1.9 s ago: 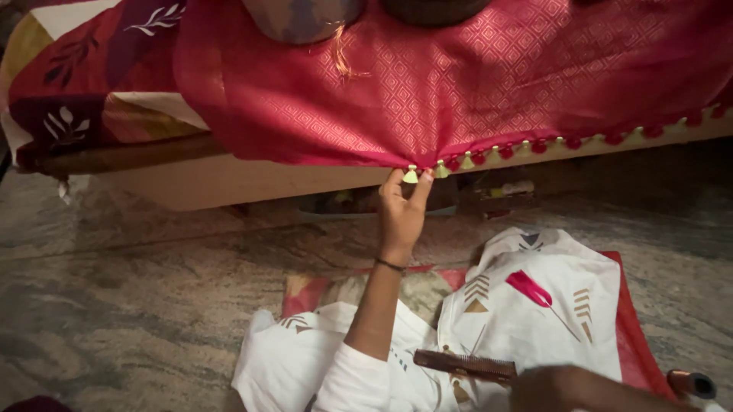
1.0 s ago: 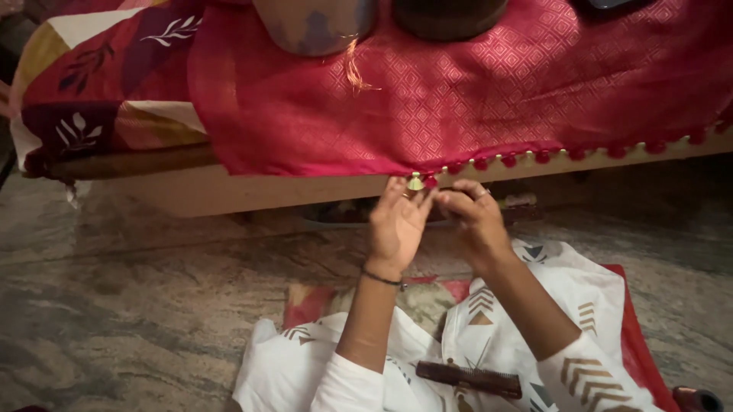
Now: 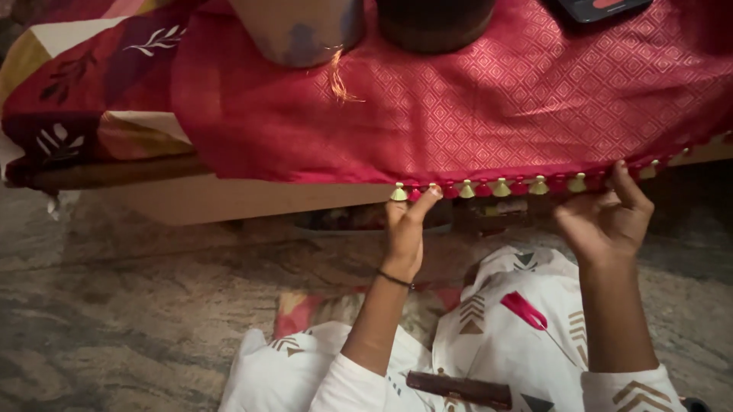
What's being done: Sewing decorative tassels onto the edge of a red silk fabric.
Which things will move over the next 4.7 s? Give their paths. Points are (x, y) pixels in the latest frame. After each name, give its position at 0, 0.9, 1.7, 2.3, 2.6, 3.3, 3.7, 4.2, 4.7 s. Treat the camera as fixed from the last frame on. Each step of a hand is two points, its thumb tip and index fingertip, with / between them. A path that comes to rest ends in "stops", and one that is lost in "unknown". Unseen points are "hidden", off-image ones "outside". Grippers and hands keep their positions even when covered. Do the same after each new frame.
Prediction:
red silk fabric: (447, 114) (454, 116) (462, 108) (464, 111) (470, 99) (469, 106) (460, 109) stops
left hand: (434, 191)/(433, 183) (411, 183)/(450, 173) (418, 194)/(441, 185) (480, 204)/(472, 193) (459, 200)/(470, 195) (430, 205)/(454, 183) (249, 253)/(258, 221) (411, 320)/(417, 309) (446, 349)/(458, 347)
right hand: (621, 160)/(610, 140) (620, 159)/(604, 136) (654, 162)/(643, 152) (654, 170)/(637, 144) (649, 165)/(637, 140) (652, 169)/(641, 146) (574, 274)/(576, 270) (549, 328)/(558, 320) (570, 352)/(575, 347)

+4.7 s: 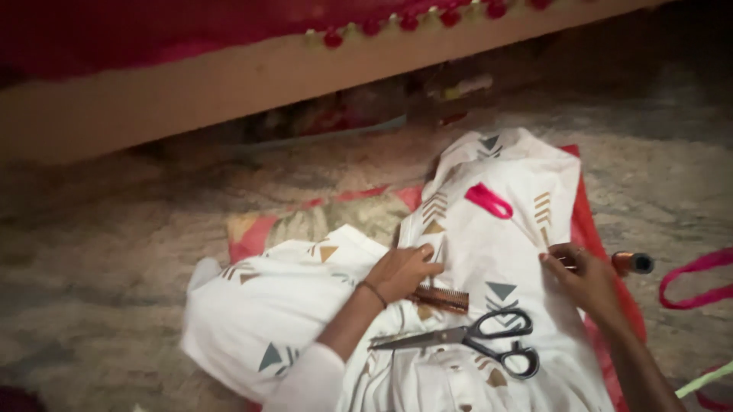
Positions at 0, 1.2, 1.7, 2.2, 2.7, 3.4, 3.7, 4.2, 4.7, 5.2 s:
light green thread bundle: (707, 380) outside outside (680, 308) (550, 185) (358, 231) (269, 276) (191, 312) (217, 293) (211, 292)
left hand: (423, 275)/(434, 270) (377, 226)/(377, 223) (374, 223)/(375, 220) (403, 214)/(400, 207) (530, 249)/(533, 244) (328, 225)/(337, 227) (227, 295)/(240, 304) (346, 245)/(338, 235) (360, 256)/(358, 249) (344, 238)/(347, 235)
right hand: (546, 257)/(551, 252) (696, 381)/(705, 383) outside unknown

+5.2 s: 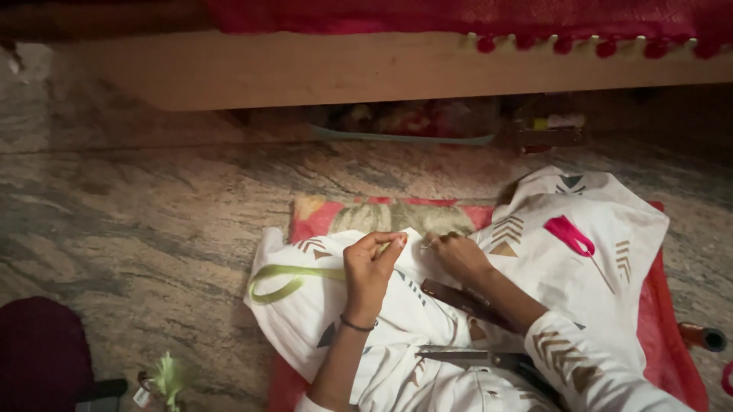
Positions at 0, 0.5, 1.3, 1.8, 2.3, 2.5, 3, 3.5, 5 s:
light green thread bundle: (300, 274) (297, 274) (298, 276) (298, 279) (299, 281) (294, 285) (296, 284) (297, 287) (350, 252)
steel sewing needle: (426, 243) (448, 242) (461, 233) (465, 213) (455, 221) (439, 222) (428, 217) (418, 211) (437, 206)
left hand: (401, 241)/(404, 238) (408, 226)/(409, 223) (406, 223)/(408, 221) (405, 225)/(410, 223) (418, 229)/(422, 227) (416, 232)/(419, 230) (410, 226)/(415, 223) (401, 212)/(408, 215) (415, 202)/(426, 203)
right hand: (442, 251)/(438, 246) (454, 249)/(447, 242) (469, 236)/(463, 232) (463, 213)/(464, 212) (454, 221)/(460, 221) (452, 225)/(455, 224) (443, 219)/(452, 223) (435, 217)/(440, 222) (442, 202)/(440, 210)

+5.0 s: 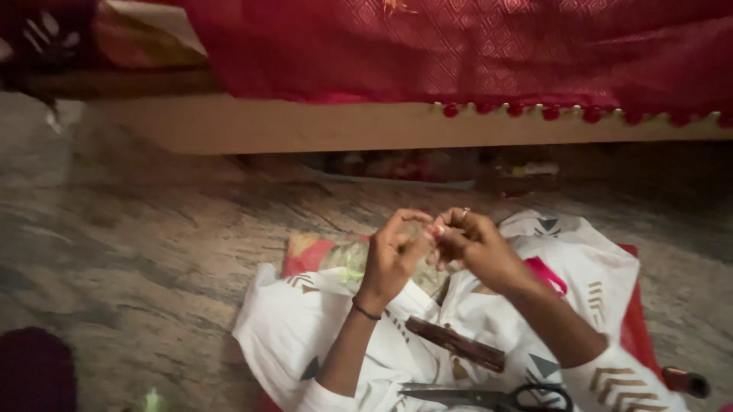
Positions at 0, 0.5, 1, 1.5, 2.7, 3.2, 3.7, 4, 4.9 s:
light green thread bundle: (353, 270) (353, 276) (358, 274) (367, 273) (410, 265) (410, 266) (382, 260) (380, 263) (508, 183)
steel sewing needle: (435, 230) (434, 234) (443, 228) (446, 241) (502, 267) (492, 245) (476, 238) (479, 234) (552, 139)
left hand: (416, 225)/(426, 226) (425, 231)/(427, 229) (430, 225)/(427, 221) (446, 248)/(436, 234) (495, 262)/(494, 265) (461, 254)/(464, 254) (470, 237)/(466, 231) (456, 245)/(453, 245) (460, 219)/(464, 212)
right hand: (440, 227)/(439, 233) (439, 230)/(436, 238) (446, 229)/(441, 229) (449, 233)/(446, 240) (509, 276)/(510, 269) (492, 253)/(495, 249) (483, 246)/(484, 240) (486, 240)/(488, 233) (561, 150)/(563, 135)

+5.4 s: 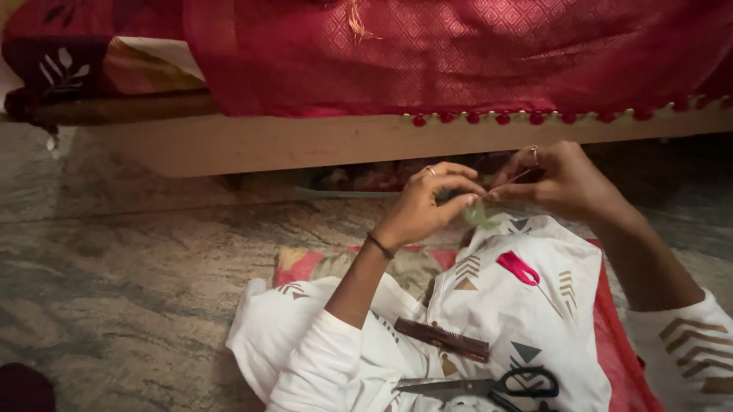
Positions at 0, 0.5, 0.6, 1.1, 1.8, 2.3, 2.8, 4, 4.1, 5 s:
red silk fabric: (441, 55) (441, 55) (441, 55) (441, 55) (441, 55) (441, 55) (441, 55) (423, 52) (427, 54) (413, 52)
light green thread bundle: (476, 214) (470, 217) (471, 220) (459, 230) (422, 202) (334, 336) hidden hidden (341, 309) (341, 309)
steel sewing needle: (510, 181) (491, 177) (490, 180) (474, 180) (386, 265) hidden hidden hidden hidden hidden
pink thread bundle on a needle: (520, 269) (520, 269) (520, 269) (520, 269) (520, 269) (520, 269) (520, 269) (520, 269) (507, 265) (369, 171)
left hand: (469, 196)/(479, 179) (466, 200)/(464, 194) (462, 199)/(461, 193) (474, 203)/(481, 192) (271, 281)/(269, 272) (274, 280)/(273, 274) (368, 265)/(365, 261) (396, 137)/(397, 133) (393, 140)/(394, 134) (374, 138)/(373, 145)
right hand: (500, 194)/(499, 186) (490, 174)/(490, 179) (491, 172)/(490, 176) (482, 178)/(481, 175) (380, 268)/(370, 266) (392, 324)/(390, 316) (420, 273)/(416, 271) (551, 301)/(537, 289) (545, 301)/(536, 291) (388, 167)/(387, 162)

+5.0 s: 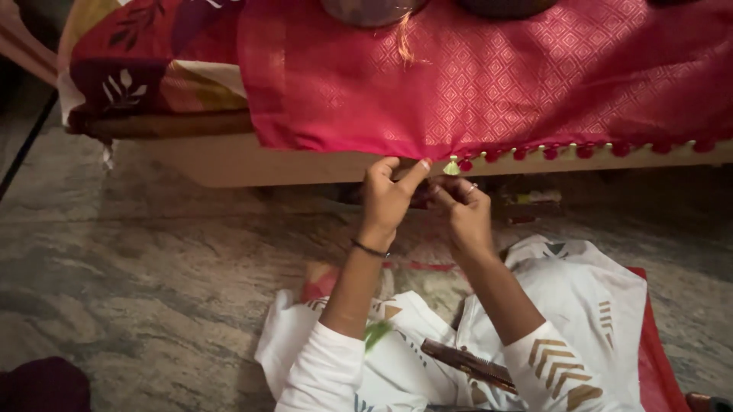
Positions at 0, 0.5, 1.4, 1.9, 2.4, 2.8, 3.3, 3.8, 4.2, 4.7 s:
red silk fabric: (487, 82) (475, 87) (470, 93) (472, 89) (472, 81) (468, 84) (472, 88) (462, 87) (476, 84) (486, 89)
pink thread bundle on a needle: (421, 197) (423, 199) (416, 209) (419, 201) (426, 201) (425, 210) (439, 170) (415, 189) (425, 187) (428, 194)
left hand: (425, 161)/(423, 169) (420, 162)/(423, 171) (421, 163)/(424, 172) (400, 151)/(418, 155) (415, 164)/(411, 171) (443, 169)/(452, 168) (433, 169)/(446, 163) (428, 179)/(418, 171) (427, 181)/(415, 186) (428, 176)/(434, 181)
right hand: (434, 189)/(432, 184) (437, 182)/(434, 173) (433, 179)/(442, 166) (427, 175)/(420, 167) (439, 180)/(434, 172) (455, 147)/(449, 139) (469, 93)/(465, 97) (469, 229)/(452, 218) (447, 179)/(439, 181) (439, 193)/(429, 192)

